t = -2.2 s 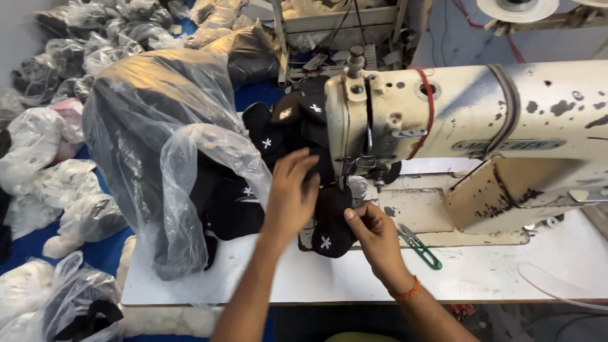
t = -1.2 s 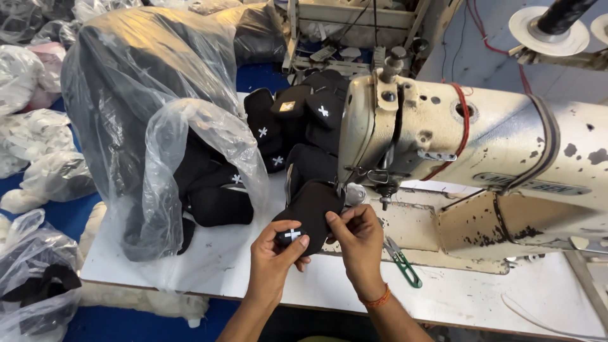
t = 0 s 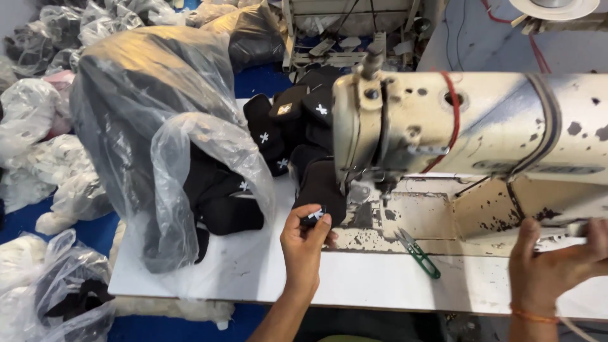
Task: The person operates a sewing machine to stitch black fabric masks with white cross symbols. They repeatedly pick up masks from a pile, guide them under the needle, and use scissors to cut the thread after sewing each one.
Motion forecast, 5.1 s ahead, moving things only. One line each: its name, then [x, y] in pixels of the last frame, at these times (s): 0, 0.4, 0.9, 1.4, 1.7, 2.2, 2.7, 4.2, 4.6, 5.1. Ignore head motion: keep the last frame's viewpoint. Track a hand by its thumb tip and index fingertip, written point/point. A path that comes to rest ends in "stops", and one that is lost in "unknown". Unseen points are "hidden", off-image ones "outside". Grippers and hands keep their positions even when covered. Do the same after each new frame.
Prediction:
black fabric mask with white cross: [321, 193] [336, 197] stops
black fabric mask with white cross: [199, 244] [199, 244] [199, 244] [188, 244] [174, 252] [221, 292] [342, 282] [345, 204] [339, 212] [333, 291]
left hand: [326, 215]/[321, 206] [287, 189]/[281, 178] [211, 241]/[199, 221] [212, 234]/[183, 226] [204, 243]/[190, 235] [261, 249]/[254, 232] [344, 274]/[343, 255] [340, 192]/[335, 179] [338, 198]/[331, 187] [340, 268]/[341, 255]
right hand: [537, 228]/[584, 229] [373, 266]/[374, 260] [347, 275]/[350, 270] [354, 279]/[357, 271] [339, 281]/[339, 272] [321, 269]/[320, 245] [384, 248]/[370, 241] [349, 217]/[370, 214] [348, 228]/[364, 215] [356, 293]/[362, 268]

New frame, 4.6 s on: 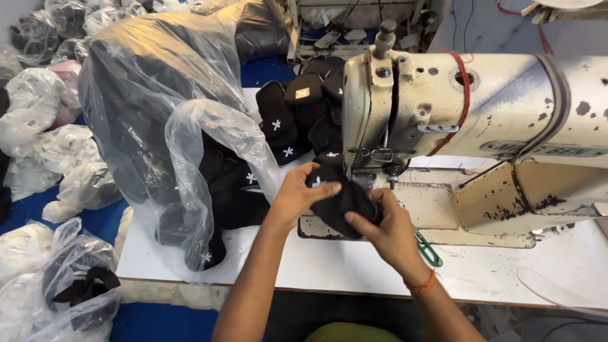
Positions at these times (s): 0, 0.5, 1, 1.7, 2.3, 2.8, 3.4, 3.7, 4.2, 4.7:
black fabric mask with white cross: [340, 199] [339, 261] [355, 277] [338, 195] [330, 184] [330, 182] [331, 181] [328, 180] [326, 184] [331, 180]
left hand: [338, 188]/[330, 177] [342, 257]/[342, 245] [363, 274]/[363, 260] [345, 168]/[341, 152] [338, 200]/[337, 194] [332, 199]/[335, 196] [332, 200]/[336, 201] [344, 196]/[341, 194] [340, 197]/[337, 190] [340, 192]/[342, 190]
right hand: [349, 218]/[364, 205] [358, 282]/[363, 258] [368, 270]/[372, 256] [358, 185]/[363, 187] [352, 204]/[360, 210] [356, 212]/[355, 219] [355, 208]/[355, 218] [351, 210]/[357, 219] [529, 205]/[578, 212] [354, 221]/[357, 214]

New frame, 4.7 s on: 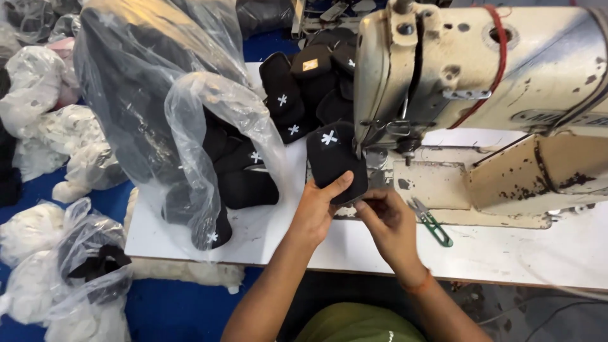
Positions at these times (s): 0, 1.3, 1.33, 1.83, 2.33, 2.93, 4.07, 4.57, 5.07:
black fabric mask with white cross: [336, 162] [338, 162] [339, 160] [337, 164] [335, 160] [330, 154] [315, 156] stops
left hand: [345, 175]/[348, 173] [332, 181]/[316, 167] [332, 179]/[322, 169] [350, 186]/[347, 182] [355, 181]/[354, 183] [351, 172]/[349, 174] [340, 168]/[334, 153] [337, 168]/[332, 157] [339, 167]/[337, 168]
right hand: [360, 205]/[364, 198] [361, 192]/[356, 197] [361, 194]/[356, 198] [372, 191]/[363, 198] [363, 190]/[364, 197] [359, 177]/[359, 186] unknown

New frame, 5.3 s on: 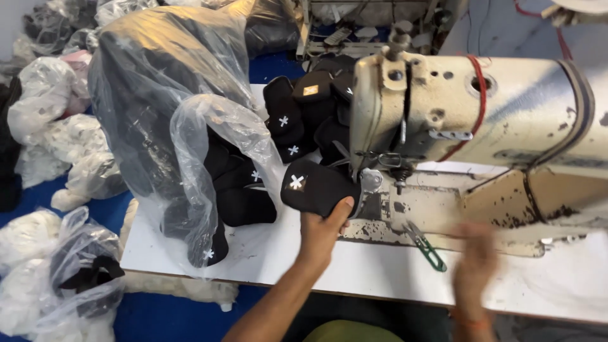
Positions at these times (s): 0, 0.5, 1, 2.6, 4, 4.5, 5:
black fabric mask with white cross: [318, 190] [324, 193] [325, 189] [327, 190] [335, 187] [353, 148] [338, 180]
black fabric mask with white cross: [208, 244] [208, 244] [208, 244] [208, 244] [208, 244] [208, 244] [197, 232]
left hand: [349, 200]/[346, 202] [349, 201]/[351, 205] [354, 207]/[355, 213] [327, 218]/[325, 212] [347, 219]/[347, 212] [352, 149]/[346, 120] [227, 241]/[189, 227]
right hand: [465, 239]/[466, 236] [363, 217]/[360, 211] [363, 218]/[360, 215] unknown

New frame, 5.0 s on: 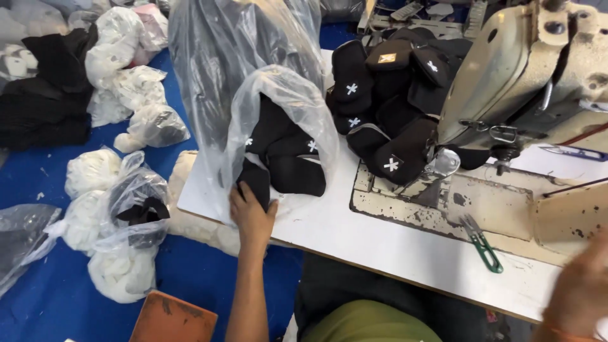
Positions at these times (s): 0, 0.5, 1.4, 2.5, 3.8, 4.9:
black fabric mask with white cross: [253, 185] [413, 248] [429, 267] [444, 252] [428, 151] [434, 139]
left hand: [274, 201]/[242, 182] [381, 251]/[390, 202] [422, 256]/[425, 238] [431, 248]/[433, 233] [398, 175]/[400, 170] [413, 182]/[408, 170]

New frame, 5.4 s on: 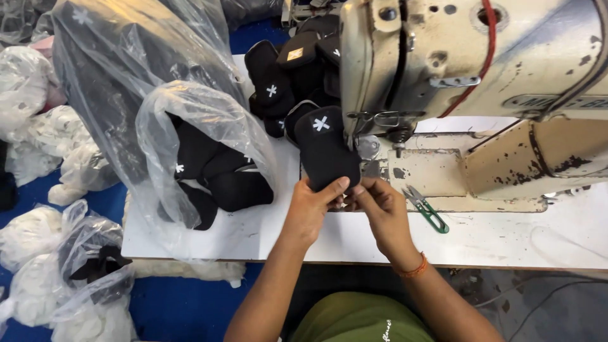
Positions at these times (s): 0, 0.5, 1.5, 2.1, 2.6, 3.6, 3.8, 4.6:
black fabric mask with white cross: [327, 150] [324, 149] [312, 148] [321, 160] [316, 164] [313, 149] [311, 149] [330, 186]
left hand: [344, 179]/[340, 180] [346, 176]/[343, 184] [338, 158]/[339, 165] [342, 162]/[346, 170] [348, 164]/[350, 178] [304, 151]/[276, 132] [305, 154]/[299, 138] [346, 224]/[346, 211]
right hand: [358, 190]/[352, 186] [358, 187]/[354, 190] [357, 163]/[354, 176] [355, 181]/[351, 183] [355, 174]/[354, 181] [359, 172]/[367, 189] [356, 182]/[364, 197] [360, 183]/[359, 193]

